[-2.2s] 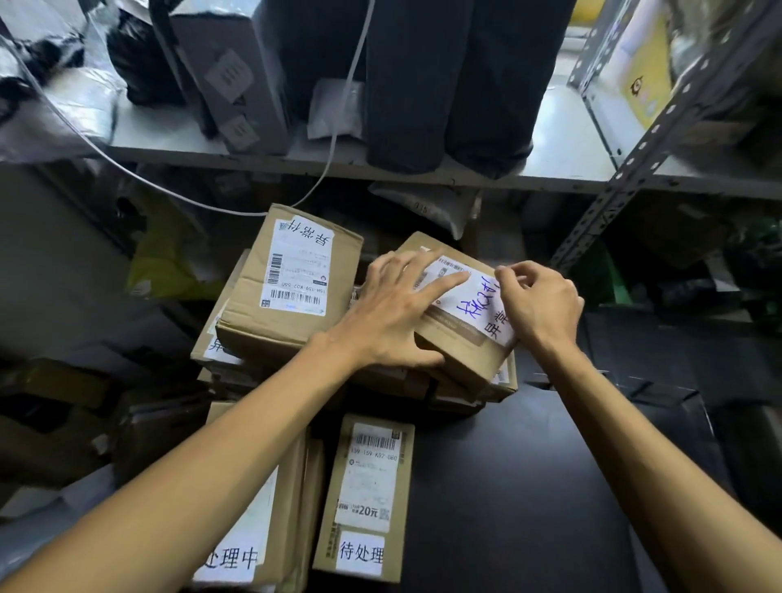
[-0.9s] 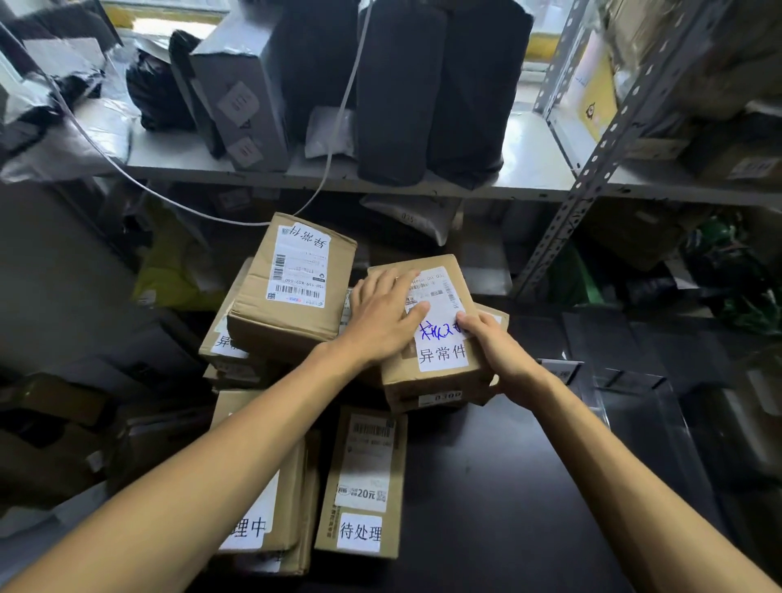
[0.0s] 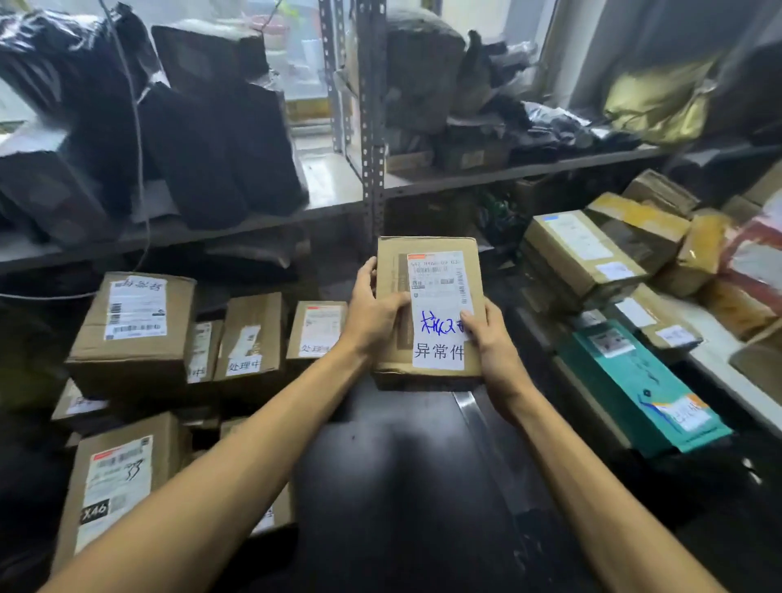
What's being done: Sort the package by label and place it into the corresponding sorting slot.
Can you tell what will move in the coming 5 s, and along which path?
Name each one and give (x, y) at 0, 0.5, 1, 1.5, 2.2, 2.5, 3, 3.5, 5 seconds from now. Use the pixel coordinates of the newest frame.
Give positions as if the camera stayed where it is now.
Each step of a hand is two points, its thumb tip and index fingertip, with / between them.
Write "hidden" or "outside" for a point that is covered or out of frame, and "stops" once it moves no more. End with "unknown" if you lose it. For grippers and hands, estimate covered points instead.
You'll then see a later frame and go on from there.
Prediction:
cardboard box with blue handwriting and 异常件 label: (428, 308) (680, 346) outside outside (671, 256) (654, 256) (652, 255) (661, 259) (661, 259)
left hand: (404, 298)/(383, 261) (637, 328)/(643, 277) outside/(776, 248) (776, 264)/(749, 232) (663, 243)/(628, 230) (649, 246)/(617, 230) (664, 246)/(636, 231) (749, 194)/(730, 196) (316, 484)/(320, 449)
right hand: (459, 314)/(465, 297) (708, 352)/(704, 323) outside outside (691, 256)/(676, 245) (674, 253)/(662, 243) (677, 247)/(667, 236) (750, 203)/(726, 195) (342, 429)/(316, 439)

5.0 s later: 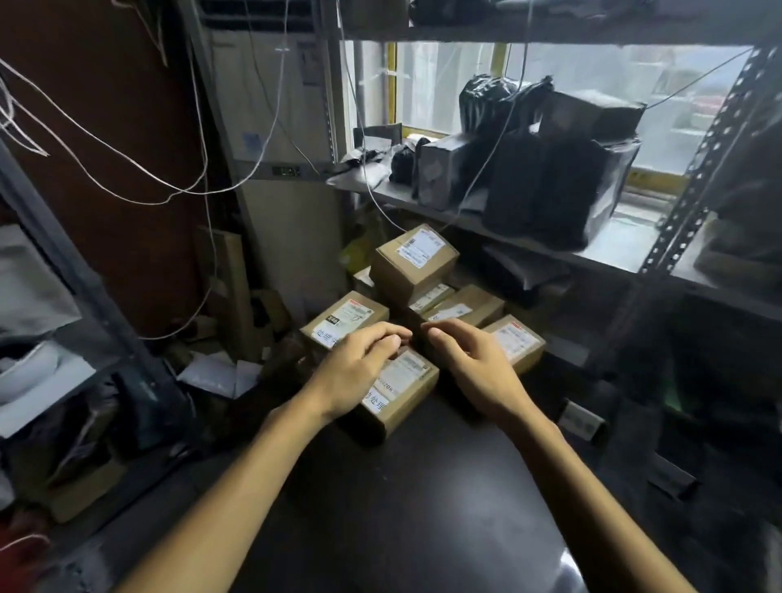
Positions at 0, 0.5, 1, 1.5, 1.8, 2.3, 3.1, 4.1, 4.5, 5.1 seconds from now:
large creased cardboard box with 异常件 label: (415, 259) (415, 259) (417, 252) (420, 253) (432, 252) (506, 256) (532, 362) outside outside outside
left hand: (397, 337)/(415, 336) (387, 267)/(401, 266) (400, 248)/(399, 236) (401, 241)/(401, 241) (409, 238)/(405, 234) (469, 257)/(431, 262) (478, 313)/(484, 329) outside outside outside
right hand: (430, 329)/(416, 325) (418, 273)/(410, 273) (426, 273)/(439, 275) (427, 259)/(432, 273) (432, 254)/(457, 272) (495, 278)/(542, 294) (622, 361)/(679, 339) outside outside outside

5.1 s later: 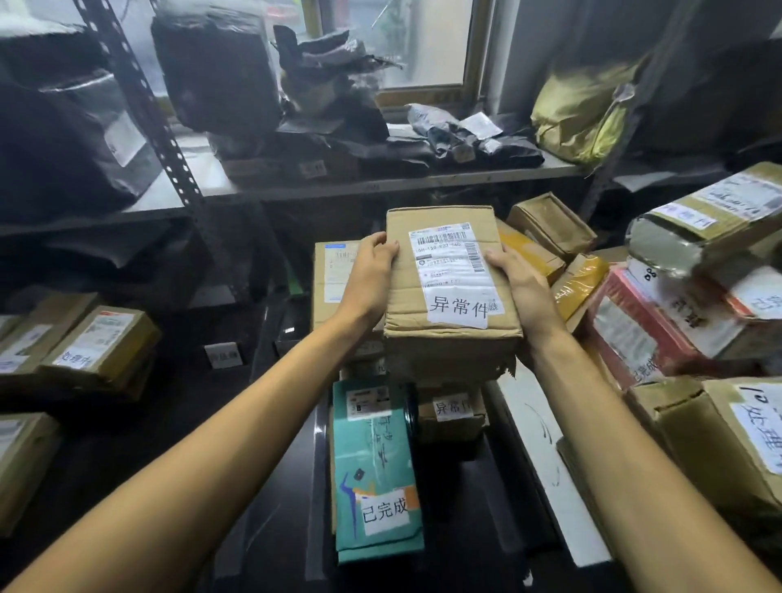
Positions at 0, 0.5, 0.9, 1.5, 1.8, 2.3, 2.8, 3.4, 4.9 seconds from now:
large creased cardboard box with 异常件 label: (448, 281) (456, 261) (444, 255) (445, 262) stops
left hand: (392, 241)/(394, 237) (414, 230)/(409, 233) (400, 238)/(411, 236) (335, 208)/(336, 183) (127, 288)/(135, 254) outside outside outside outside
right hand: (487, 252)/(478, 244) (487, 234)/(477, 233) (472, 228)/(464, 225) (407, 183)/(391, 175) (211, 259)/(190, 260) outside outside outside outside

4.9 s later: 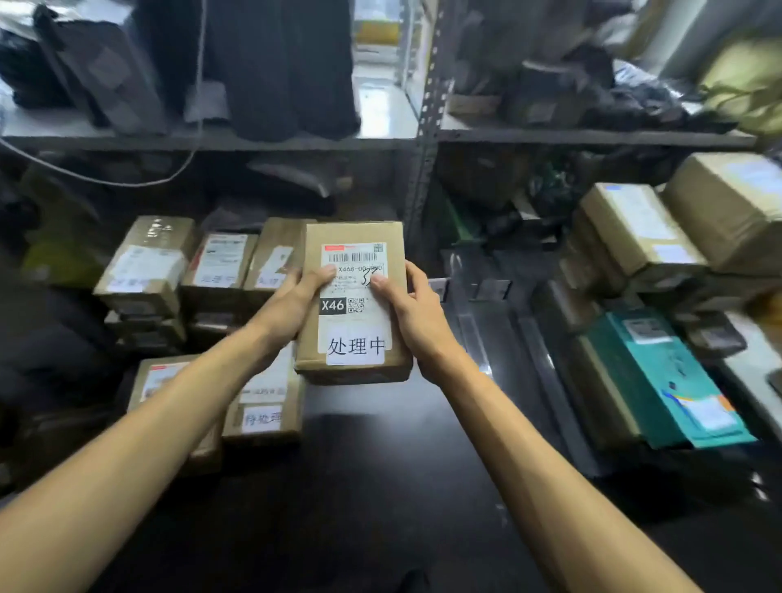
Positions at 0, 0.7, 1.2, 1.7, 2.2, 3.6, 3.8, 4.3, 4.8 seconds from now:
cardboard box with X46 and 处理中 labels: (353, 300) (634, 325) (659, 328) (585, 323) (561, 314) (532, 324) stops
left hand: (336, 267)/(338, 267) (629, 278)/(624, 288) (660, 286)/(647, 298) (575, 285)/(575, 312) (546, 282)/(514, 297) (545, 283)/(528, 257) (529, 274)/(510, 243) (394, 341)/(362, 293) (203, 434)/(162, 387)
right hand: (370, 277)/(388, 262) (695, 305)/(694, 296) (711, 307)/(699, 301) (600, 299)/(592, 302) (570, 292)/(562, 303) (547, 260)/(541, 254) (538, 242)/(527, 236) (413, 292)/(392, 287) (223, 381)/(223, 347)

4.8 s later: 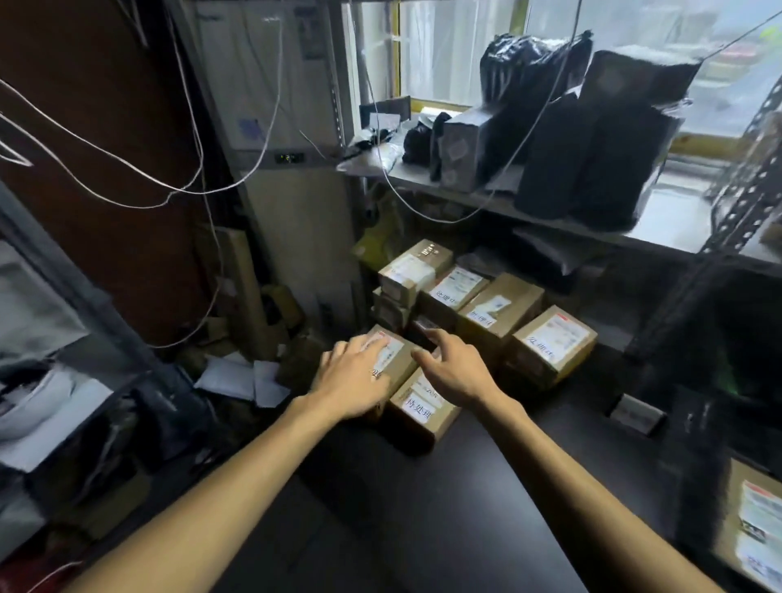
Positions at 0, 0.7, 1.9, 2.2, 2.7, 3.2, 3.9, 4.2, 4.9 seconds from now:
narrow cardboard box with 20元 and 待处理 labels: (424, 401) (432, 394) (508, 409) (625, 457) (764, 562) outside (781, 518) outside outside
left hand: (386, 374)/(383, 335) (428, 367)/(436, 342) (513, 354)/(521, 326) (607, 398)/(618, 356) (771, 522)/(766, 464) outside outside outside (464, 402)/(451, 366)
right hand: (414, 349)/(425, 332) (430, 365)/(471, 350) (522, 361)/(560, 380) (657, 413)/(702, 435) outside (768, 507)/outside outside outside (501, 411)/(509, 362)

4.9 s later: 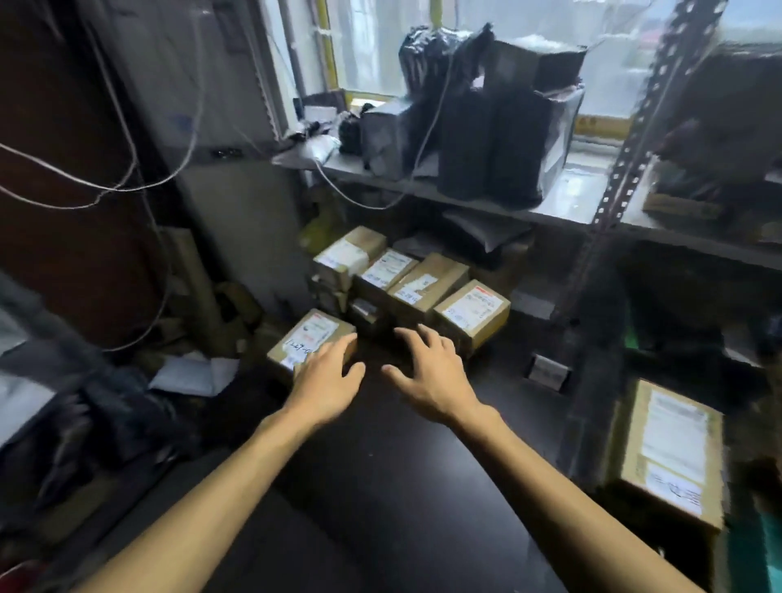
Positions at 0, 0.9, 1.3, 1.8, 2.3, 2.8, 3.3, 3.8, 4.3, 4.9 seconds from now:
cardboard box with handwritten 1229 and 待处理 label: (309, 342) (317, 359) (326, 368) (334, 371) (369, 363) (457, 419) (519, 443) (538, 410) (537, 405) (530, 407)
left hand: (359, 363)/(352, 333) (282, 324)/(287, 314) (302, 329)/(310, 319) (304, 313)/(310, 327) (335, 306)/(342, 316) (431, 354)/(440, 352) (489, 406)/(510, 387) (506, 382)/(518, 360) (503, 381)/(514, 358) (398, 337)/(405, 304)
right hand: (384, 365)/(398, 325) (291, 329)/(316, 309) (294, 340)/(330, 322) (282, 348)/(332, 325) (311, 339)/(366, 319) (401, 381)/(473, 368) (480, 420)/(533, 399) (505, 391)/(549, 377) (499, 386)/(545, 366) (418, 337)/(446, 302)

